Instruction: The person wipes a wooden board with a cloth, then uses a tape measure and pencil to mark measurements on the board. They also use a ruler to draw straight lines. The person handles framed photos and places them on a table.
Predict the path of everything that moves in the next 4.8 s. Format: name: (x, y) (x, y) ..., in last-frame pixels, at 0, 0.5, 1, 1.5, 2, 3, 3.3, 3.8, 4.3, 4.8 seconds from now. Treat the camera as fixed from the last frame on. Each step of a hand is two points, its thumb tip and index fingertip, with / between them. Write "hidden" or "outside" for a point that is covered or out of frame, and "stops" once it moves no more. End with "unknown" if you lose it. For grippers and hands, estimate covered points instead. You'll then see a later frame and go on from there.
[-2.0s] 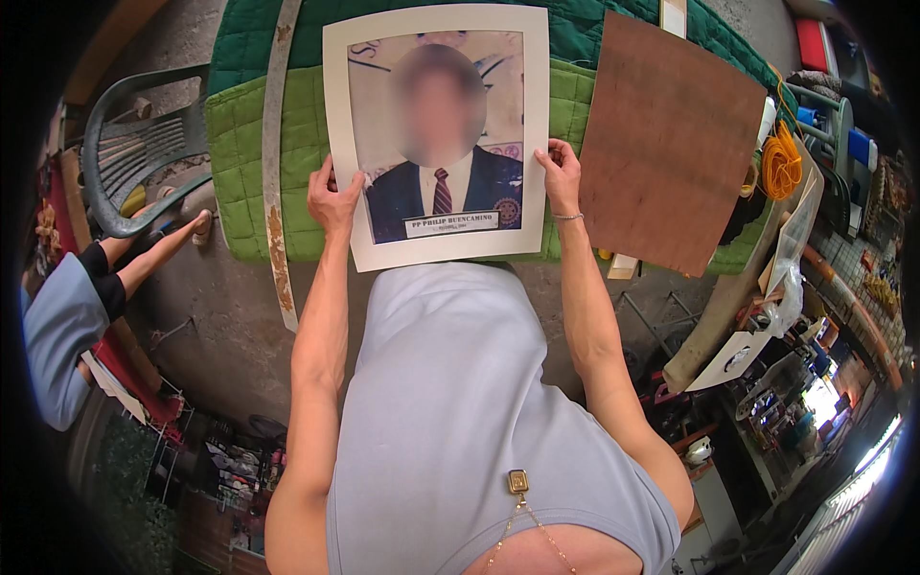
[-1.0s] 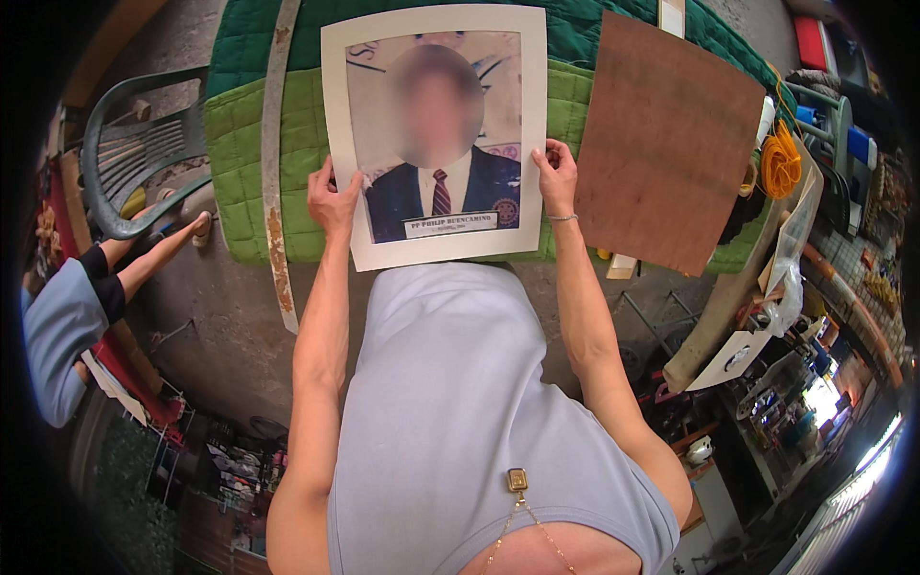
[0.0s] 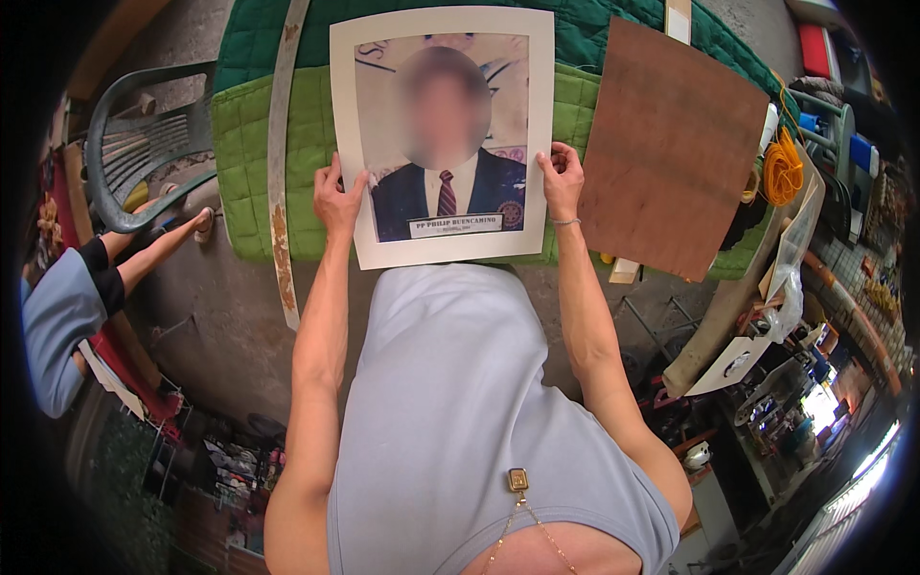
left hand: (366, 175)/(337, 153) (365, 175)/(337, 153) (365, 171)/(334, 151) (440, 241)/(433, 214) (463, 244)/(461, 216) (424, 284)/(432, 279) (397, 295)/(400, 287) (403, 305)/(396, 299) (539, 225)/(528, 204) (568, 181)/(542, 162)
right hand: (540, 153)/(550, 147) (535, 156)/(550, 147) (539, 153)/(553, 147) (532, 210)/(542, 199) (523, 227)/(531, 212) (513, 270)/(518, 269) (503, 275)/(506, 268) (517, 314)/(517, 313) (663, 294)/(663, 293) (710, 231)/(708, 227)

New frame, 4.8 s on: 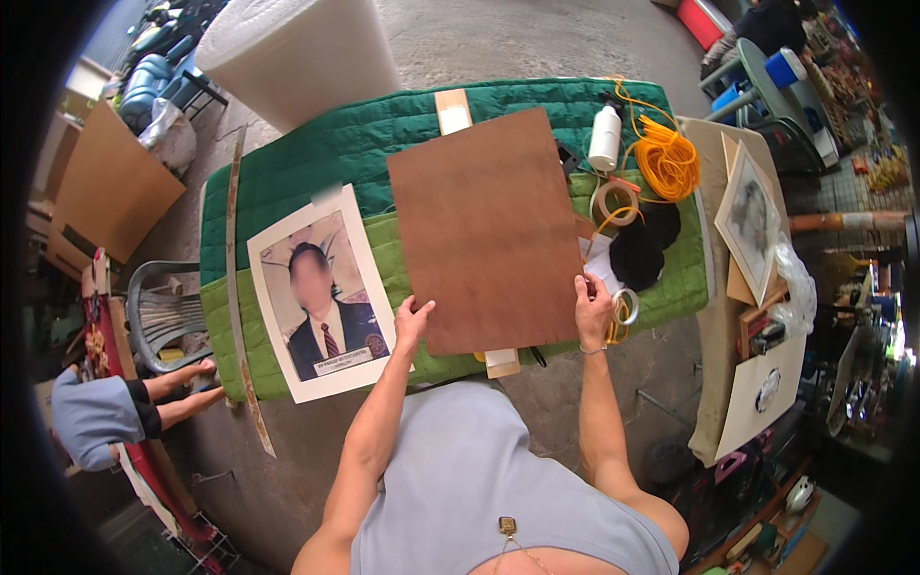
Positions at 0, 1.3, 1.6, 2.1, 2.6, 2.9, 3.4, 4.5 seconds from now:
portrait photo with white mat: (321, 295) (328, 299) (325, 298) (324, 302) (322, 307) (324, 312) (337, 396) (648, 482)
brown plywood board: (486, 233) (511, 227) stops
black and white cloth: (768, 390) (768, 390) (768, 390) (768, 390) (768, 390) (768, 390) (768, 390) (626, 417)
left hand: (432, 302)/(416, 295) (304, 341)/(295, 340) (298, 340)/(299, 335) (291, 341)/(294, 329) (285, 341)/(287, 329) (282, 348)/(285, 331) (256, 383)/(251, 353) (566, 462)/(582, 439)
right hand: (580, 278)/(585, 275) (404, 302)/(421, 292) (398, 304)/(405, 302) (388, 316)/(391, 304) (382, 320)/(384, 310) (377, 331)/(378, 321) (427, 457)/(432, 434) (637, 452)/(642, 448)

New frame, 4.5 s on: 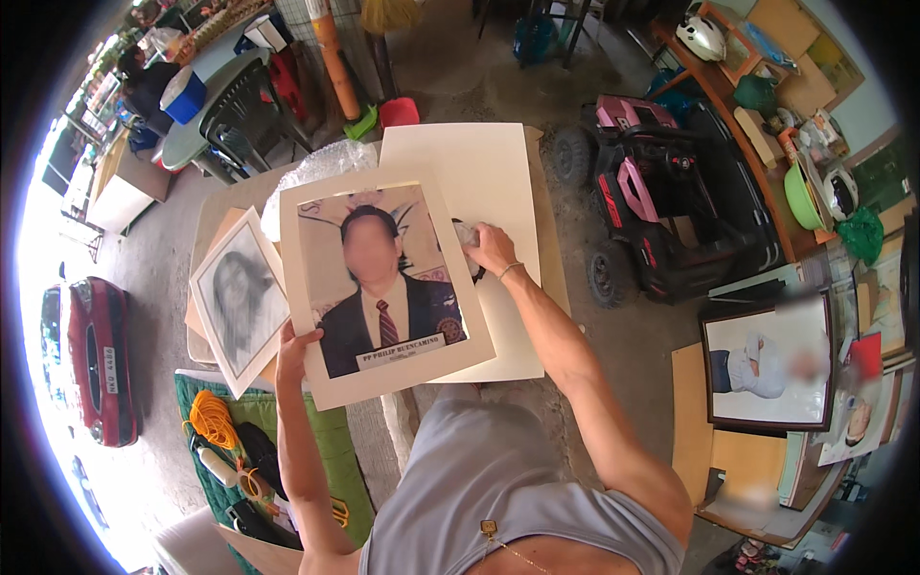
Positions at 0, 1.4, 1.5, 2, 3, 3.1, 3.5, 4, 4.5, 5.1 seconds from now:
portrait photo with white mat: (381, 282) (450, 280) (449, 278) (431, 302) stops
brown plywood board: (262, 551) (262, 551) (262, 551) (262, 551) outside outside outside outside stops
black and white cloth: (467, 241) (571, 271) (568, 268) (593, 220) (276, 456) (288, 463) stops
left hand: (323, 340)/(316, 322) (387, 325)/(380, 306) (386, 323)/(378, 302) (354, 409)/(330, 408) outside outside outside outside outside outside
right hand: (467, 252)/(477, 242) (595, 264)/(568, 252) (595, 261)/(567, 249) (622, 219)/(596, 202) (302, 461)/(295, 454) (318, 467)/(308, 461) (329, 469)/(319, 460) (357, 534)/(348, 527) (383, 554)/(381, 547) (341, 558)/(338, 551)

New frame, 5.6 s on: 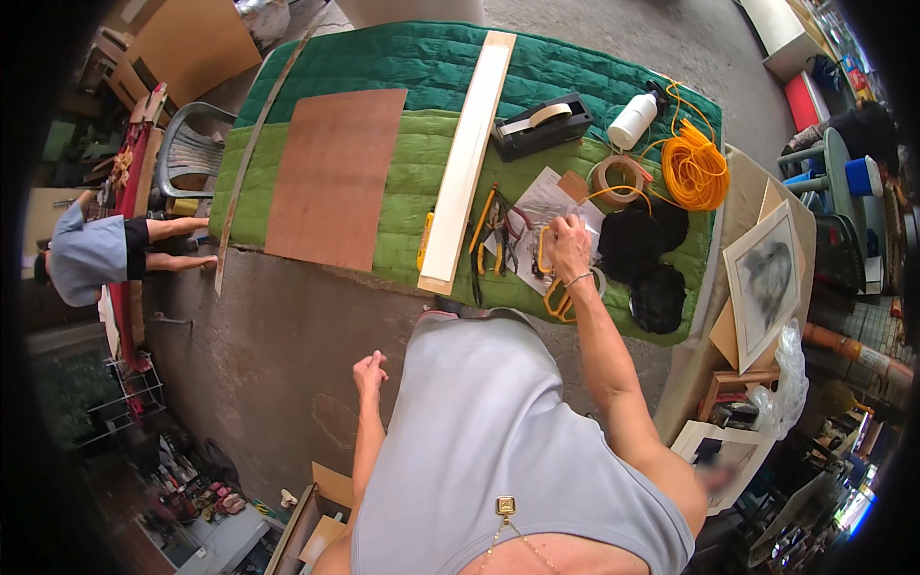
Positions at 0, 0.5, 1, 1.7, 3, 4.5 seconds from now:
yellow pencil: (483, 218) (483, 218) (610, 225) (574, 269) (346, 250) (401, 197)
yellow and black tape measure: hidden hidden hidden hidden (316, 269) (295, 200)
left hand: (377, 348)/(384, 360) (446, 276)/(441, 292) (460, 278)/(450, 275) (468, 280)/(436, 231) (310, 281)/(334, 248) (315, 198)/(278, 185)
right hand: (548, 235)/(551, 227) (477, 241)/(476, 236) (602, 235)/(602, 229) (561, 272)/(564, 276) (329, 258)/(334, 259) (409, 201)/(413, 174)

